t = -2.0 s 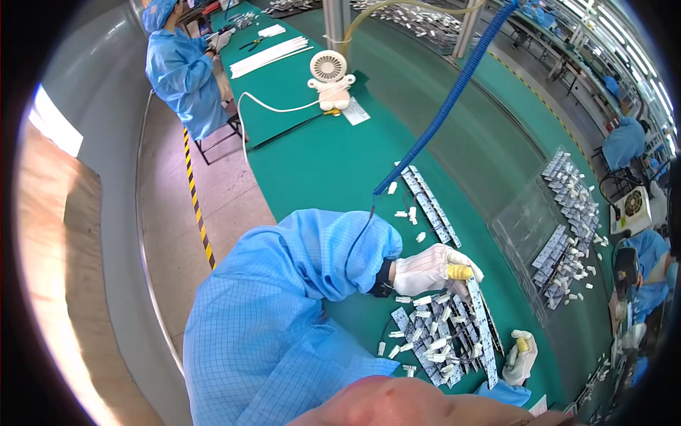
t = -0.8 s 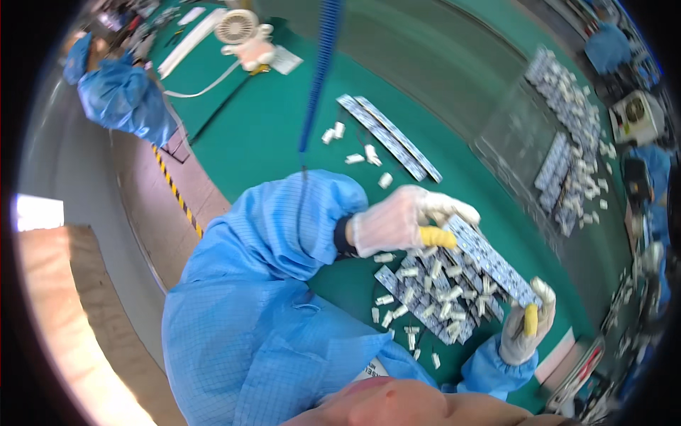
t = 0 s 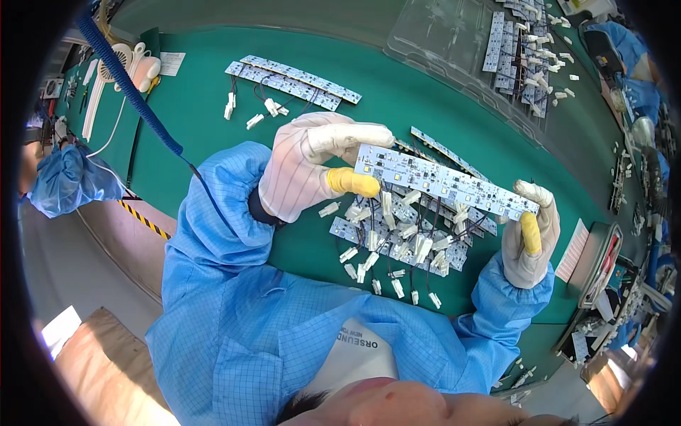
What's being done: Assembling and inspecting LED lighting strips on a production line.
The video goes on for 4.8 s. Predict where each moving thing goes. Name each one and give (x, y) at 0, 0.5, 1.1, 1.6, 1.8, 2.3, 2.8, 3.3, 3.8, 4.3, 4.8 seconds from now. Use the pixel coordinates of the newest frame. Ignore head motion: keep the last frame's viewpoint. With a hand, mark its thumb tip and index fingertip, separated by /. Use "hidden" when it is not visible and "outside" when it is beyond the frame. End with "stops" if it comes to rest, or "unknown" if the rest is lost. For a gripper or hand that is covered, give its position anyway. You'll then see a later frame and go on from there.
LED strip board with wired connectors: (447, 184) (444, 183) (444, 180) (463, 171) (464, 170) (461, 181) (449, 184) (443, 186) (445, 184) (438, 178) (440, 168)
left hand: (375, 201)/(386, 137) (371, 199)/(381, 136) (369, 179)/(374, 132) (388, 201)/(398, 142) (390, 195)/(400, 138) (387, 198)/(393, 140) (369, 203)/(375, 135) (354, 184)/(362, 117) (344, 138)/(350, 94) (343, 148)/(345, 93) (368, 144)/(364, 96)
right hand: (526, 215)/(523, 188) (530, 221)/(523, 187) (516, 217)/(522, 193) (527, 210)/(526, 178) (527, 211)/(527, 178) (524, 222)/(525, 192) (526, 215)/(528, 189) (541, 268)/(522, 190) (538, 252)/(513, 195) (534, 246)/(524, 188) (533, 238)/(527, 191)

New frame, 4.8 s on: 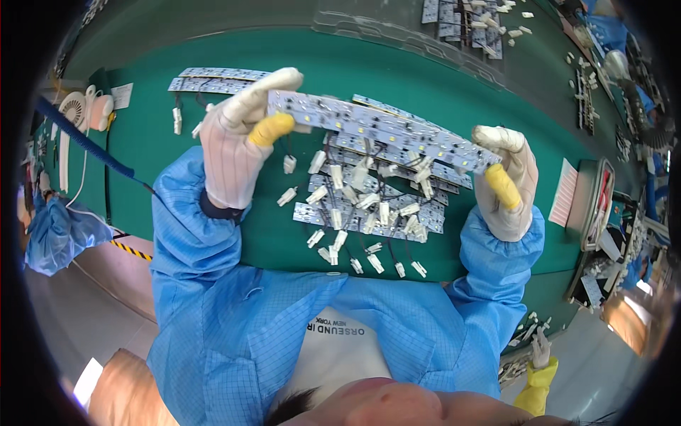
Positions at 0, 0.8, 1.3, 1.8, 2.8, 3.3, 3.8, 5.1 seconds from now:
LED strip board with wired connectors: (385, 128) (386, 130) (367, 124) (390, 127) (328, 84) (246, 62) stops
bunch of LED strip boards: (584, 98) (584, 98) (584, 98) (584, 98) (584, 98) (584, 98) (569, 70) (406, 83)
left hand: (295, 121)/(289, 75) (289, 127)/(293, 78) (264, 114)/(269, 74) (296, 110)/(304, 95) (232, 61)/(249, 52) (203, 78)/(218, 50) (295, 122)/(301, 100) (294, 113)/(304, 93)
right hand: (507, 182)/(490, 132) (500, 181)/(495, 133) (517, 174)/(469, 113) (488, 171)/(480, 138) (494, 162)/(473, 119) (525, 89)/(532, 71) (544, 77)/(567, 79) (447, 118)/(433, 87)

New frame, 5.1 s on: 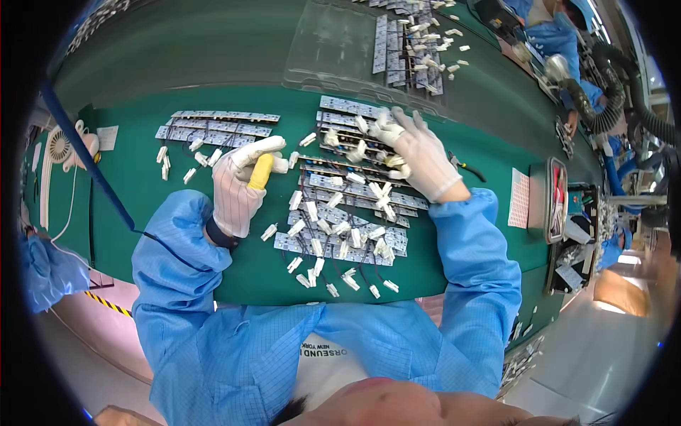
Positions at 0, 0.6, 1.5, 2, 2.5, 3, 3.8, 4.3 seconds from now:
bunch of LED strip boards: (359, 128) (354, 138) (362, 143) stops
left hand: (270, 161)/(276, 144) (326, 257)/(334, 200) (296, 184)/(292, 142) (295, 200)/(294, 156) (281, 190)/(284, 148) (264, 180)/(262, 134) (258, 169)/(256, 129) (265, 202)/(270, 143)
right hand: (397, 153)/(382, 128) (401, 143)/(393, 124) (429, 172)/(435, 142) (444, 162)/(433, 147) (444, 172)/(435, 154) (437, 180)/(429, 158) (442, 189)/(427, 154) (435, 173)/(426, 149)

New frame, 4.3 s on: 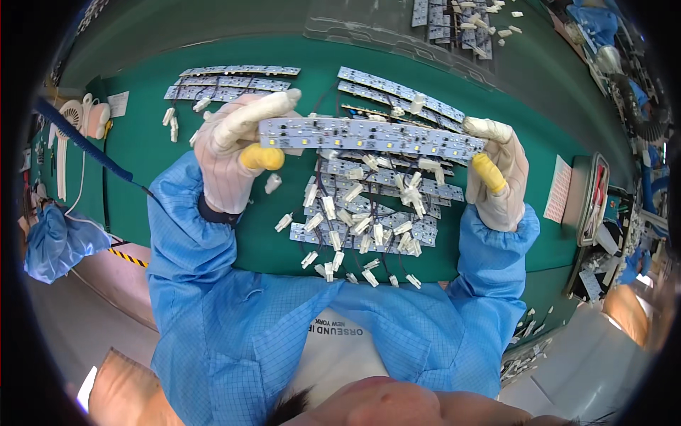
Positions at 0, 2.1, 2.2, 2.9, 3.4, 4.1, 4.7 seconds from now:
left hand: (273, 170)/(285, 98) (289, 156)/(295, 102) (279, 151)/(288, 98) (277, 153)/(283, 91) (286, 110)/(283, 76) (276, 159)/(292, 97) (270, 98)/(275, 74)
right hand: (482, 151)/(475, 120) (499, 168)/(486, 124) (494, 172)/(481, 128) (490, 173)/(473, 128) (474, 181)/(468, 137) (498, 175)/(476, 127) (478, 186)/(457, 130)

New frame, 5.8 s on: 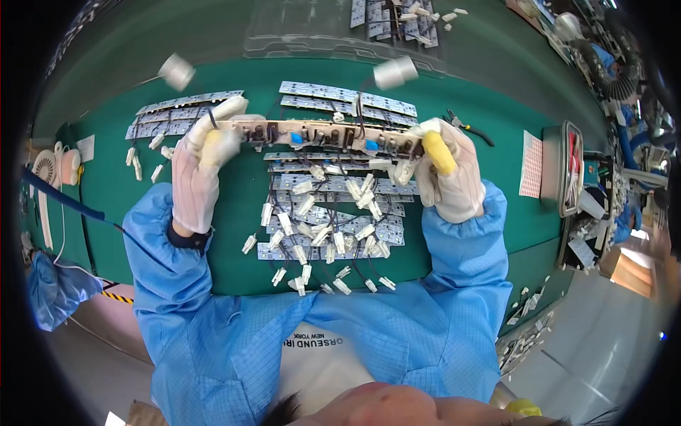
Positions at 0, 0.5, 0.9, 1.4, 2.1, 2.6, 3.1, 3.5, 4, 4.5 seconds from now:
LED strip board with wired connectors: (328, 136) (324, 137) (202, 89) (196, 88) stops
LED strip board with wired connectors: hidden hidden hidden (371, 63) (343, 145) (346, 148) (335, 149) (331, 152) (329, 153) (335, 154)
left hand: (223, 133)/(237, 102) (228, 142)/(248, 111) (152, 95)/(148, 82) (249, 141)/(293, 144) (283, 176)/(285, 127) (271, 196)/(263, 135) (251, 192)/(250, 129) (242, 187)/(248, 128) (234, 187)/(240, 120) (233, 182)/(238, 115)
right hand: (442, 144)/(407, 142) (418, 152)/(415, 123) (445, 124)/(432, 89) (434, 103)/(431, 93) (437, 137)/(429, 111) (449, 139)/(440, 112) (447, 148)/(443, 117) (452, 162)/(434, 125) (442, 167)/(430, 131) (435, 176)/(428, 135)

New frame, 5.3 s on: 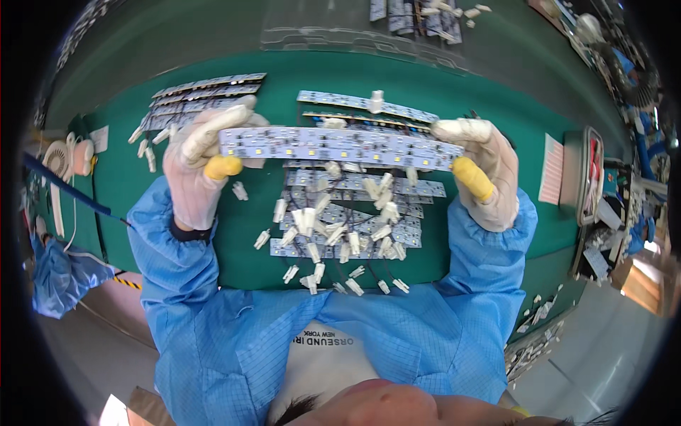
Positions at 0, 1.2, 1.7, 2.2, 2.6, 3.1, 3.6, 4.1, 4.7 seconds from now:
LED strip board with wired connectors: (342, 146) (340, 144) (335, 154) (334, 147) (340, 145) (338, 137) (346, 141) (342, 129) (214, 71)
left hand: (242, 166)/(248, 109) (235, 146)/(250, 105) (242, 208)/(258, 127) (245, 185)/(254, 122) (245, 127)/(250, 96) (222, 165)/(259, 117) (244, 122)/(258, 107) (228, 131)/(266, 117) (161, 71)/(160, 62)
right hand: (463, 170)/(450, 125) (463, 177)/(438, 132) (468, 165)/(446, 123) (462, 162)/(446, 124) (450, 193)/(433, 137) (462, 131)/(435, 115) (454, 153)/(432, 155) (447, 155)/(436, 128) (443, 129)/(446, 98)

